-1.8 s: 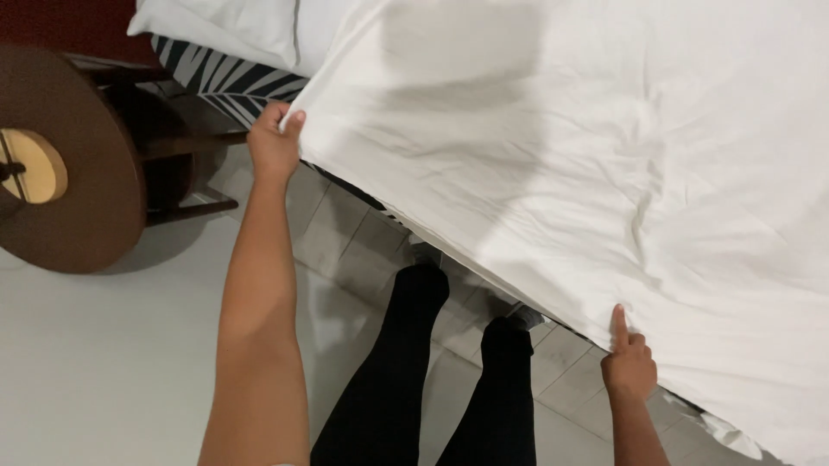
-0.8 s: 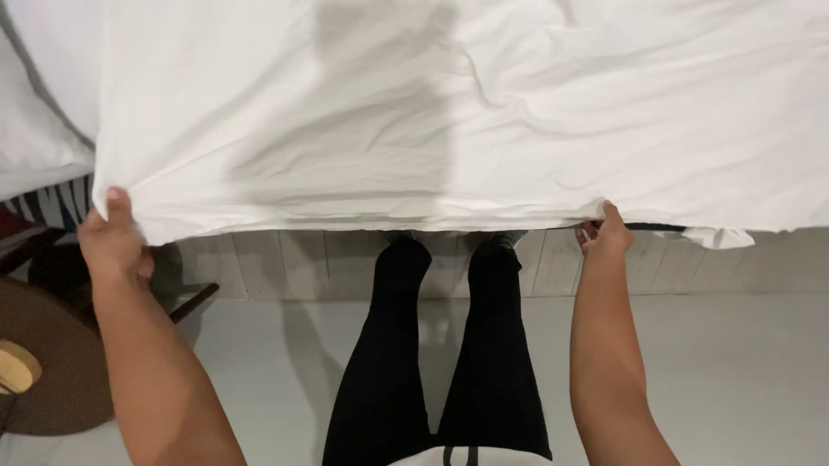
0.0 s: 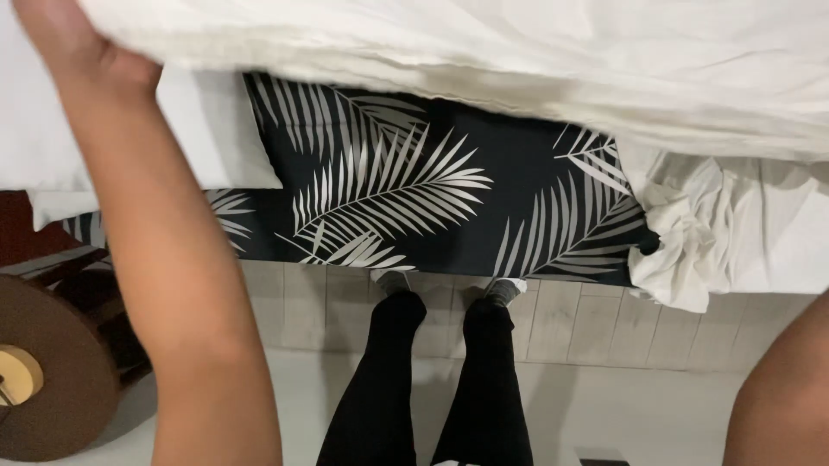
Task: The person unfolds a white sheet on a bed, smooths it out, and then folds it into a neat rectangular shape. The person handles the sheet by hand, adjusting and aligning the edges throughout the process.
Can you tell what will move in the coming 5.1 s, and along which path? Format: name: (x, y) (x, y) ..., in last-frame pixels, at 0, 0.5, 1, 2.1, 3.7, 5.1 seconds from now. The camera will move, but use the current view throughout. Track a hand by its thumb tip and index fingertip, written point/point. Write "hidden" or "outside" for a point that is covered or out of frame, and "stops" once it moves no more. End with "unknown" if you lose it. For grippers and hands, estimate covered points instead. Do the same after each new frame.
white sheet: (492, 45) (520, 170) (519, 185) (609, 201) (766, 218) (572, 207)
right hand: outside (782, 308)/(764, 294) (665, 306)/(704, 299) (741, 323)/(747, 316) (827, 347)/outside unknown

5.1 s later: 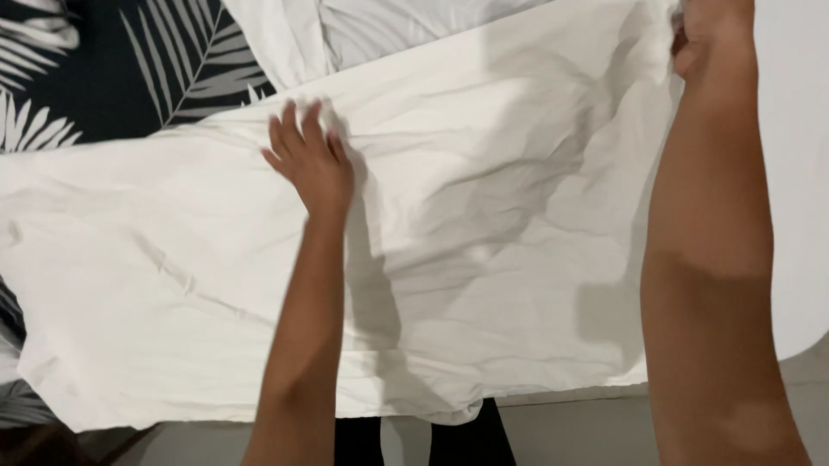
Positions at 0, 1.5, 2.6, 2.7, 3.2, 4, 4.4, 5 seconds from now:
white sheet: (369, 239) (263, 283) (220, 282) (190, 299) (217, 290) (51, 354) (180, 325) (143, 324)
left hand: (333, 137)/(315, 107) (310, 279)/(291, 253) (125, 412)/(133, 408) (93, 429)/(95, 424) (59, 435)/(57, 436) (213, 336)/(203, 315) (111, 261)/(83, 240) (165, 205)/(137, 179)

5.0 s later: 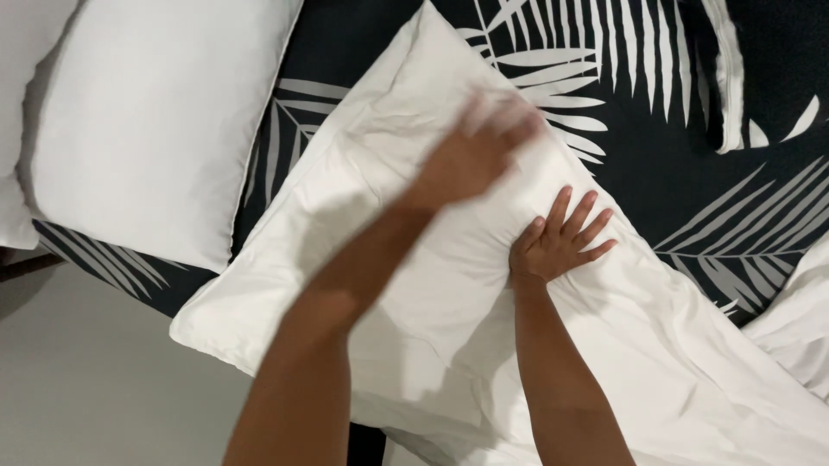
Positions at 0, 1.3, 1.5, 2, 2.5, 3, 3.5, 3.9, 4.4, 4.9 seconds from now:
white sheet: (531, 337) (518, 309) (508, 315) (532, 336) (532, 348) (546, 350) (564, 367) (609, 427) (627, 447) (591, 406)
left hand: (515, 157)/(538, 121) (419, 332)/(426, 300) (282, 267)/(268, 235) (387, 324)/(384, 296) (437, 394)/(443, 375) outside outside outside outside/(512, 463) outside
right hand: (546, 212)/(575, 189) (570, 196)/(600, 171) (591, 193)/(610, 170) (408, 368)/(418, 346) outside outside outside outside outside outside

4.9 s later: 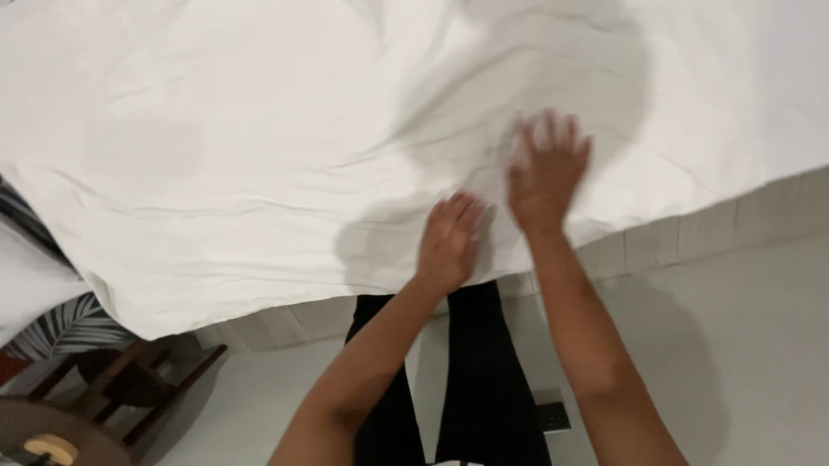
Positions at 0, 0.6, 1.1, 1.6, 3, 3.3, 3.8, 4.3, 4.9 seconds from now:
white sheet: (363, 136) (322, 175) (347, 166) (357, 140) (409, 118) (433, 97) (427, 112) (432, 136) (412, 126)
left hand: (476, 238)/(483, 207) (190, 272)/(157, 273) (398, 175)/(390, 139) (382, 119)/(379, 79) outside outside outside (324, 2)/outside (372, 13)/outside
right hand: (527, 156)/(547, 128) (514, 138)/(530, 101) (513, 131)/(548, 102) (502, 144)/(532, 114) (433, 55)/(432, 9) outside (419, 106)/(419, 56) (618, 88)/(663, 60) (691, 136)/(733, 102)

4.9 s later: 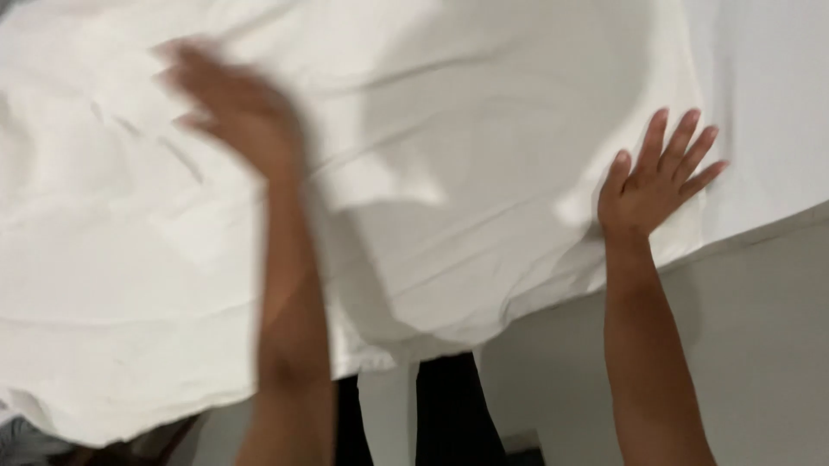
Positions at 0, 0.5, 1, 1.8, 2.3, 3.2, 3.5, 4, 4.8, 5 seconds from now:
white sheet: (330, 175) (296, 204) (290, 202) (269, 197) (273, 193) (193, 203) (217, 206) (226, 216) (184, 263) (152, 286)
left hand: (267, 65)/(219, 34) (286, 155)/(261, 122) (320, 167)/(297, 136) (260, 149)/(234, 122) (26, 162)/outside (84, 310)/(56, 305) (276, 246)/(248, 221) (114, 369)/(88, 370) (155, 368)/(163, 368) (106, 387)/(117, 383)
right hand: (625, 149)/(662, 110) (641, 126)/(678, 85) (373, 148)/(376, 108) (377, 118)/(397, 79) (391, 120)/(400, 78) (387, 106)/(402, 65) (396, 98)/(410, 57) (443, 38)/(444, 45) (231, 376)/(195, 360) (236, 385)/(192, 363)

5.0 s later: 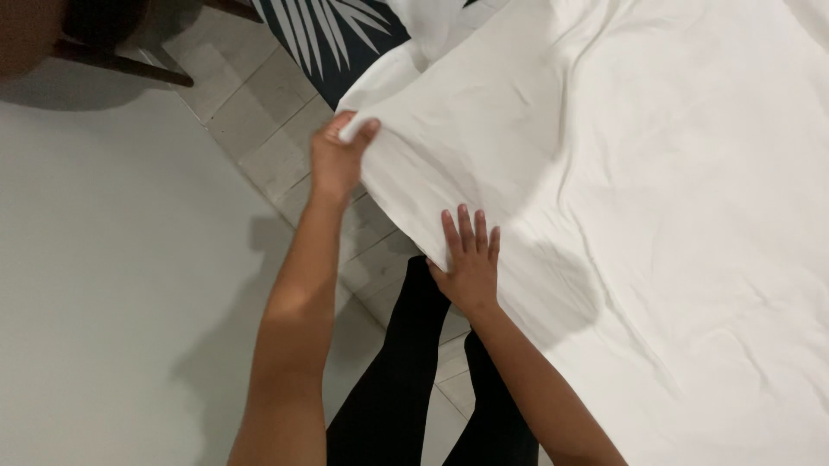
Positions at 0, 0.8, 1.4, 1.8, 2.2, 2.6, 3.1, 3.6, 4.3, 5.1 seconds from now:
white sheet: (648, 227) (657, 231) (768, 296) (797, 307) (791, 334) outside (817, 405) outside (765, 383) outside
left hand: (378, 123)/(369, 124) (393, 147)/(380, 143) (678, 153)/(675, 149) (752, 111)/outside outside outside unknown
right hand: (426, 264)/(445, 214) (440, 221)/(440, 196) (541, 324)/(542, 309) (527, 328)/(526, 312) (574, 369)/(586, 344) (619, 463)/(624, 449) outside outside (583, 402)/(564, 393) outside

